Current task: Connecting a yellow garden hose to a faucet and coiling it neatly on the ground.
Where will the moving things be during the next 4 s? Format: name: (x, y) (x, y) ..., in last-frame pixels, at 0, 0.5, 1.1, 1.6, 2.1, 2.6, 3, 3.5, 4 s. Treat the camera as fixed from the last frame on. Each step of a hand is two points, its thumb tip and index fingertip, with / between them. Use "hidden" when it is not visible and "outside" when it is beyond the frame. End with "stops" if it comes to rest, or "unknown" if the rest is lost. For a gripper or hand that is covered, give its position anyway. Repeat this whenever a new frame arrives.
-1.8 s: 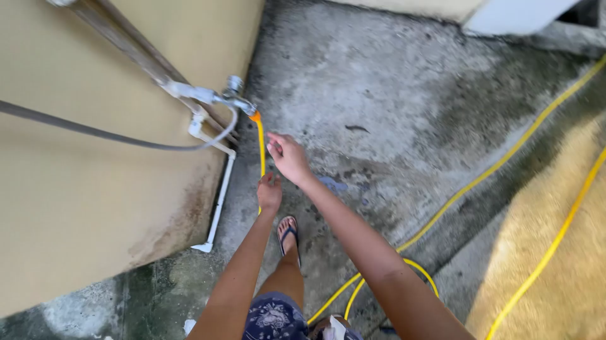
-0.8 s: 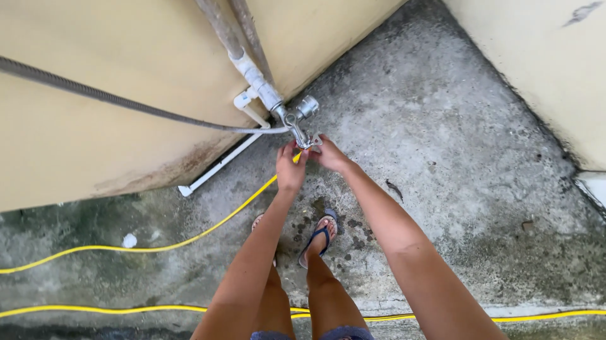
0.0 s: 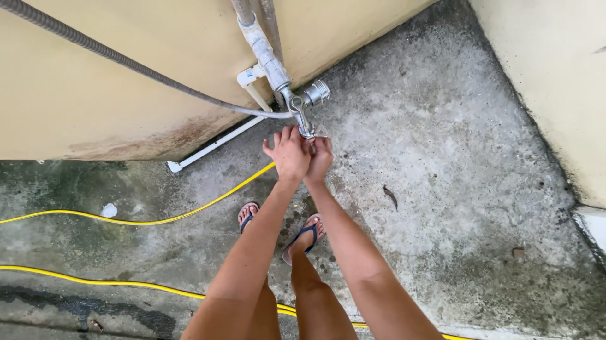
yellow garden hose with spray nozzle: (267, 168) (266, 171) (268, 172) (281, 166) (283, 163) (286, 167) (285, 174) (283, 186) (288, 190)
small orange hose connector ring: hidden hidden hidden (310, 144) (307, 144) (309, 151) (306, 157) (310, 171) (313, 183)
left hand: (305, 144)/(298, 128) (314, 142)/(302, 131) (313, 143)/(303, 131) (309, 161)/(304, 137) (313, 150)/(315, 138) (316, 153)/(321, 146) (314, 163)/(313, 155) (315, 175)/(313, 171) (315, 185)/(315, 182)
right hand: (308, 141)/(309, 141) (300, 142)/(302, 131) (315, 146)/(316, 136) (309, 146)/(319, 132) (304, 150)/(324, 117) (317, 155)/(334, 120) (308, 162)/(313, 154) (310, 167)/(314, 160) (338, 151)/(337, 140)

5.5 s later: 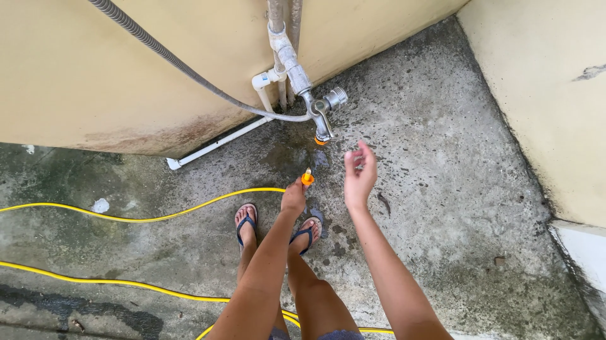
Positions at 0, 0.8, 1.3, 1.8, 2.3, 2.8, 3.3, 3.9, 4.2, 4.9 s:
yellow garden hose with spray nozzle: (276, 190) (274, 209) (255, 232) (308, 205) (283, 217) (267, 213) (264, 217) outside stops
small orange hose connector ring: (308, 179) (330, 168) (326, 194) (316, 201) (307, 208) hidden hidden (274, 244) (265, 260) (356, 243)
left hand: (304, 186)/(303, 183) (316, 183)/(310, 199) (316, 180)/(306, 193) (313, 181)/(313, 188) (273, 231)/(271, 226) (255, 234)/(251, 239) (252, 233)/(249, 238) (246, 248)/(239, 245) (258, 257)/(256, 263) (342, 237)/(343, 233)
right hand: (346, 151)/(359, 141) (324, 156)/(322, 159) (329, 180)/(320, 184) (297, 211)/(291, 217) (317, 192)/(303, 196) (266, 215)/(264, 219) (266, 216)/(264, 223) (264, 245)/(268, 246) (255, 272)/(267, 253) (359, 259)/(363, 248)

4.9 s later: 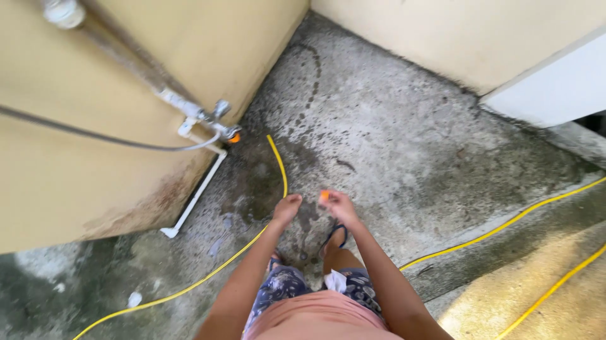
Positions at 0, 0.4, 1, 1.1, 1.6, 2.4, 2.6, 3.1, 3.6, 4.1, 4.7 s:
small orange hose connector ring: (325, 195) (382, 180) (484, 97) (516, 69) outside outside hidden hidden hidden hidden hidden
left hand: (303, 197)/(304, 195) (350, 175)/(337, 171) (462, 85)/(449, 85) (487, 63)/(475, 62) outside (544, 115)/(535, 108) (504, 180)/(497, 174) (390, 280)/(402, 279) (366, 298)/(385, 308) outside/(325, 330) outside
right hand: (320, 202)/(321, 193) (381, 181)/(386, 171) (508, 78)/(521, 74) (549, 45)/(562, 43) outside (547, 144)/(562, 163) (482, 209)/(487, 231) (356, 278)/(350, 282) (318, 288)/(307, 288) outside outside

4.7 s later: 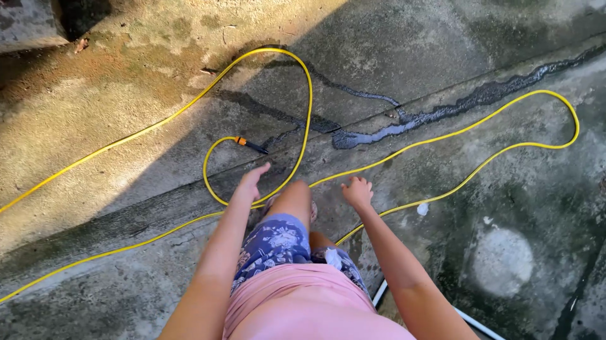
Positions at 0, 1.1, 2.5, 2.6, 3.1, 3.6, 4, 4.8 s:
yellow garden hose with spray nozzle: (289, 177) (289, 177) (280, 157) (282, 156) (250, 114) (299, 113) (325, 106) (331, 129)
left hand: (266, 163)/(265, 170) (306, 107)/(307, 114) (288, 147)/(289, 149) (288, 145)/(289, 147) (298, 112)/(292, 119) (307, 139)/(308, 134) (362, 150)/(353, 143) (407, 118)/(403, 123)
right hand: (341, 187)/(348, 178) (323, 81)/(320, 73) (244, 114)/(242, 101) (246, 113)/(247, 106) (289, 120)/(291, 121) (300, 74)/(290, 98) (332, 83)/(331, 87) (422, 72)/(421, 73)

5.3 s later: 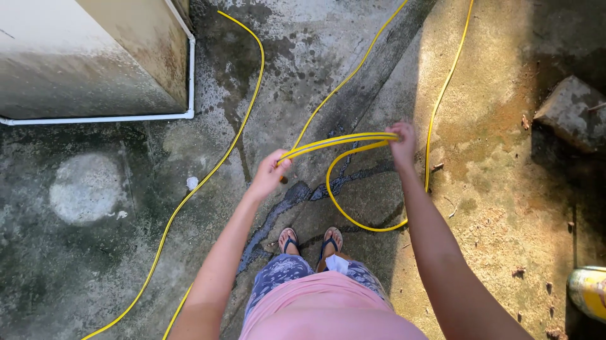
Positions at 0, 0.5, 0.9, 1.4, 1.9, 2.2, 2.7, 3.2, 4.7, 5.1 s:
yellow garden hose with spray nozzle: (336, 141) (318, 127) (297, 75) (328, 70) (355, 64) (352, 111) (352, 169) (340, 165) (297, 149) (307, 147)
left hand: (291, 161)/(293, 161) (292, 145)/(297, 140) (263, 151)/(269, 156) (302, 143)/(310, 139) (328, 143)/(330, 136) (357, 163)/(358, 149) (347, 168)/(346, 174) (353, 152)/(346, 170) (310, 129)/(313, 126) (336, 142)/(338, 137)
right hand: (384, 130)/(389, 131) (343, 164)/(341, 164) (363, 131)/(363, 136) (356, 160)/(352, 159) (373, 144)/(366, 143) (345, 177)/(346, 169) (347, 186)/(344, 173) (367, 166)/(364, 156) (344, 210)/(351, 212) (344, 218)/(350, 210)

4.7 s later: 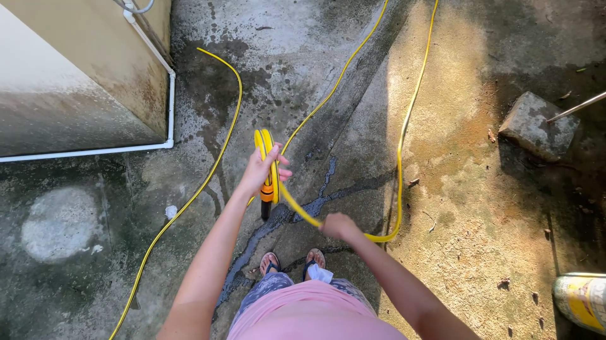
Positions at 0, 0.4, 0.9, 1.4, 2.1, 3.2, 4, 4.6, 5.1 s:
yellow garden hose with spray nozzle: (268, 168) (274, 164) (288, 169) (290, 162) (278, 169) (284, 197) (275, 203) (288, 188) (285, 188)
left hand: (275, 147)/(279, 144) (300, 158)/(304, 154) (315, 180)/(319, 171) (311, 186)/(305, 177) (299, 199)/(287, 191) (293, 219)/(286, 206) (290, 208)/(285, 205) (292, 168)/(306, 179) (294, 171)/(305, 175)
right hand: (318, 227)/(326, 230) (313, 233)/(321, 225) (312, 204)/(313, 197) (319, 189)/(323, 201) (324, 218)/(330, 220) (318, 212)/(321, 226) (310, 192)/(313, 200) (302, 165)/(295, 140) (309, 172)/(301, 140)

